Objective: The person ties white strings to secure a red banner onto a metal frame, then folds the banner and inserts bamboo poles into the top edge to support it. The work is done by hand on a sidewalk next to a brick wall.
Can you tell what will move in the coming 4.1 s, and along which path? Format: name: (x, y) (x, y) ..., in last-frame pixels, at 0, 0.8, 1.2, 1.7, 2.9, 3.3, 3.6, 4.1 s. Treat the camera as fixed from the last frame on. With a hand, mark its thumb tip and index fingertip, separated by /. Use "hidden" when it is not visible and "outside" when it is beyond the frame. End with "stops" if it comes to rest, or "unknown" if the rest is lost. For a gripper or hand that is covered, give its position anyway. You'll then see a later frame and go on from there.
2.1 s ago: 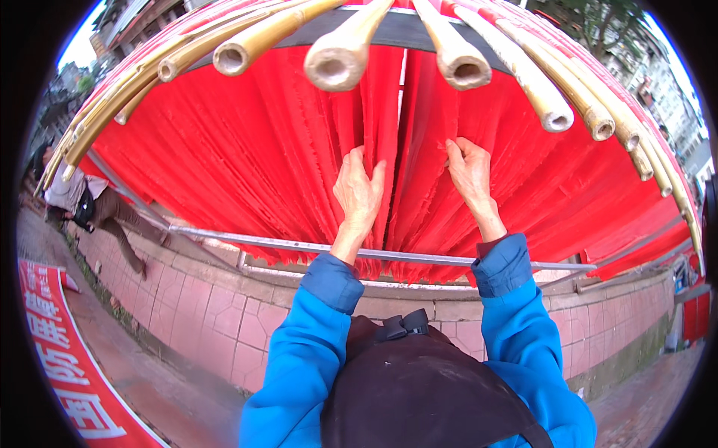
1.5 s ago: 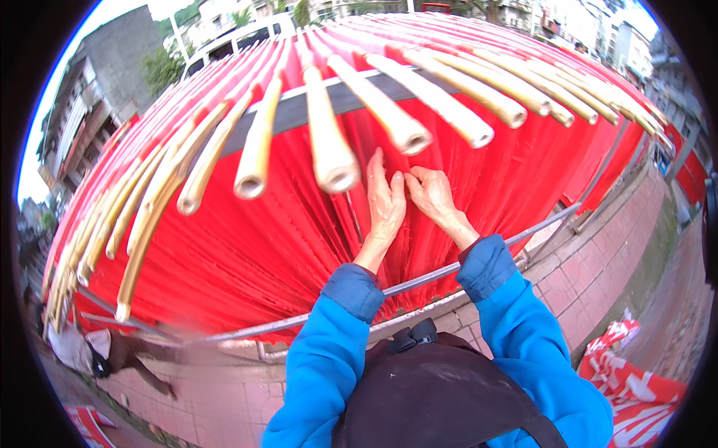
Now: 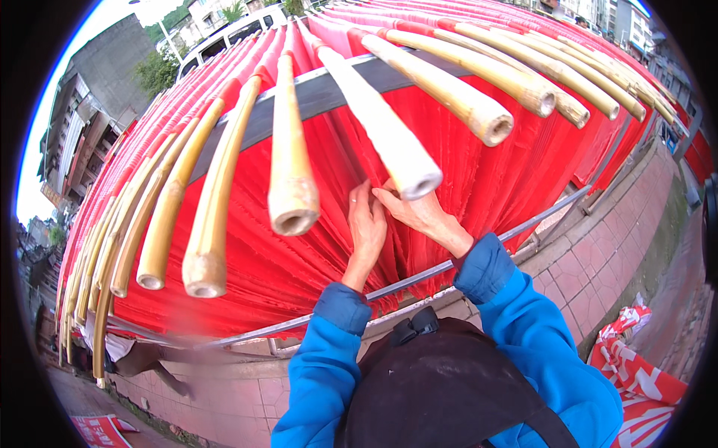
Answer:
red cloth sheet: (379, 213) (368, 217) (373, 207) (364, 211) (374, 191) (371, 191) (365, 188) (363, 190)
left hand: (375, 198)/(367, 179) (376, 190)/(357, 167) (364, 145)/(345, 130) (352, 161)/(338, 144) (359, 139)/(347, 125) (343, 144)/(320, 124) (324, 149)/(302, 128) (315, 150)/(295, 130)
right hand: (378, 188)/(384, 192) (345, 163)/(347, 136) (353, 138)/(358, 117) (321, 145)/(336, 115) (332, 108)/(342, 88) (339, 100)/(343, 83) (350, 92)/(351, 76) (356, 86)/(358, 69)

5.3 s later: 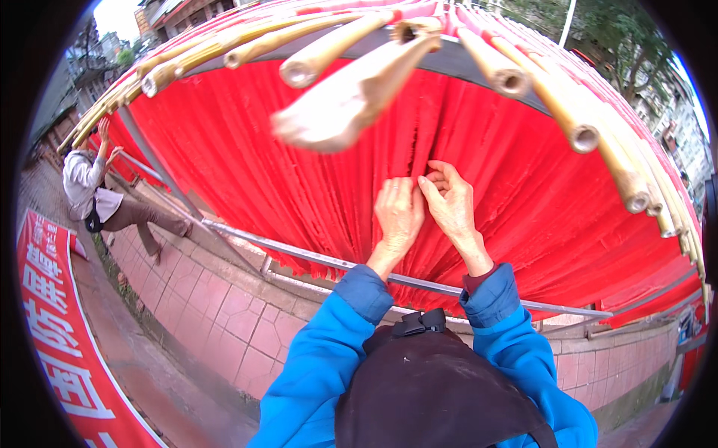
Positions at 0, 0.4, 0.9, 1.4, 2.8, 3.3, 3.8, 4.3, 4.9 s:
red cloth sheet: (424, 179) (423, 191) (421, 214) (429, 224) (417, 199) (414, 197) (402, 181) (402, 188) (392, 186)
left hand: (416, 189)/(412, 188) (431, 216)/(425, 215) (413, 227)/(412, 217) (421, 227)/(419, 229) (410, 180)/(391, 152) (384, 183)/(379, 180) (388, 181)/(374, 166) (361, 168)/(359, 168) (387, 205)/(387, 205)
right hand: (421, 180)/(429, 165) (412, 195)/(426, 195) (421, 218)/(427, 228) (430, 232)/(430, 231) (436, 188)/(441, 204) (453, 195)/(454, 209) (413, 175)/(425, 193) (444, 192)/(450, 210) (383, 185)/(398, 192)

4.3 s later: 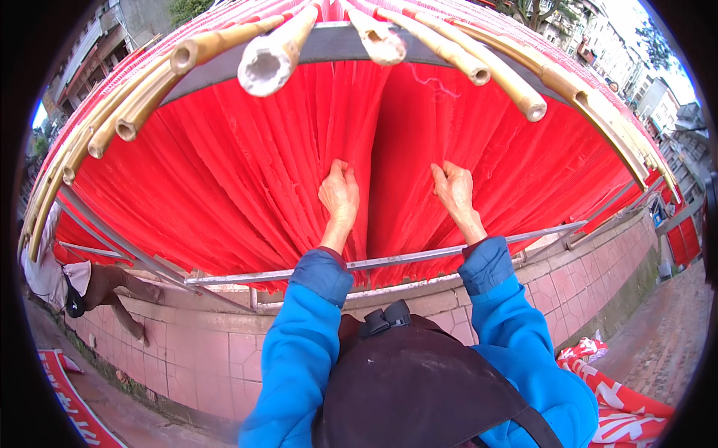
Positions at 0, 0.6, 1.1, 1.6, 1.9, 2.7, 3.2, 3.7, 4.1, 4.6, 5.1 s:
thick whitish bamboo pole: (278, 54) (278, 54) (278, 54) (278, 54) (278, 54) (278, 54) (278, 54) (278, 54) (278, 54) (294, 63) (332, 52)
red cloth sheet: (393, 174) (379, 175) (374, 178) (357, 171) (358, 171) (352, 158) (347, 156) (351, 170) (358, 219) stops
left hand: (348, 167)/(344, 168) (381, 194)/(380, 194) (346, 169)/(334, 166) (337, 174)/(333, 171) (330, 174)/(325, 173) (331, 133)/(327, 138) (317, 106)/(315, 120) (341, 178)/(338, 178) (307, 179)/(285, 146) (297, 104)/(248, 48) (328, 119)/(301, 64)
right hand: (433, 166)/(442, 180) (376, 176)/(389, 179) (391, 191)/(406, 203) (366, 157)/(378, 161) (381, 153)/(396, 167) (365, 144)/(383, 150) (369, 104)/(379, 113) (349, 127)/(360, 135) (489, 114)/(446, 90) (501, 144)/(443, 144) (477, 257)/(510, 231)

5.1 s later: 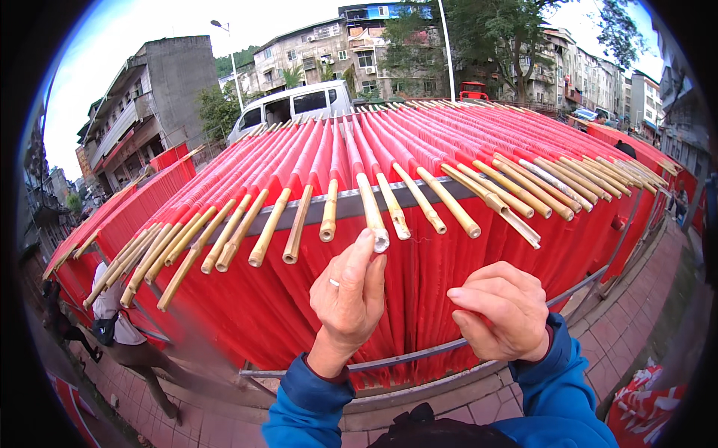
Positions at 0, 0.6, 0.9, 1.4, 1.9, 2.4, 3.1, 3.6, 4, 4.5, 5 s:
thick whitish bamboo pole: (371, 211) (373, 195) (373, 195) (373, 195) (373, 195) (373, 195) (373, 195) (373, 195) hidden hidden hidden
slim yellow bamboo pole: (330, 209) (323, 203) (323, 202) (326, 190) (339, 193) (339, 195) (341, 202) (342, 207) (276, 214) (250, 219) (250, 219)
brownish bamboo pole: (298, 224) (298, 224) (298, 224) (302, 225) (305, 204) (313, 203) (293, 210) (281, 215) (233, 238) stops
pale yellow bamboo pole: (269, 227) (269, 227) (269, 227) (269, 227) (275, 219) (280, 214) (275, 208) (275, 208) (275, 208) (290, 210) (292, 205)
left hand: (378, 254)/(366, 234) (364, 275)/(345, 245) (321, 284)/(285, 261) (310, 256)/(291, 235) (269, 265)/(249, 242) (280, 249)/(262, 225) (255, 264)/(229, 239) (256, 282)/(228, 251) (287, 295)/(230, 260) (266, 304)/(225, 273) (262, 300)/(221, 262)
right hand: (452, 306)/(451, 288) (356, 240)/(341, 214) (347, 238)/(335, 218) (338, 242)/(326, 219) (301, 253)/(307, 238) (308, 252)/(314, 243) (285, 264)/(297, 247) (286, 248)/(288, 237) (287, 251)/(272, 231) (252, 254)/(240, 236) (257, 250)/(236, 236)

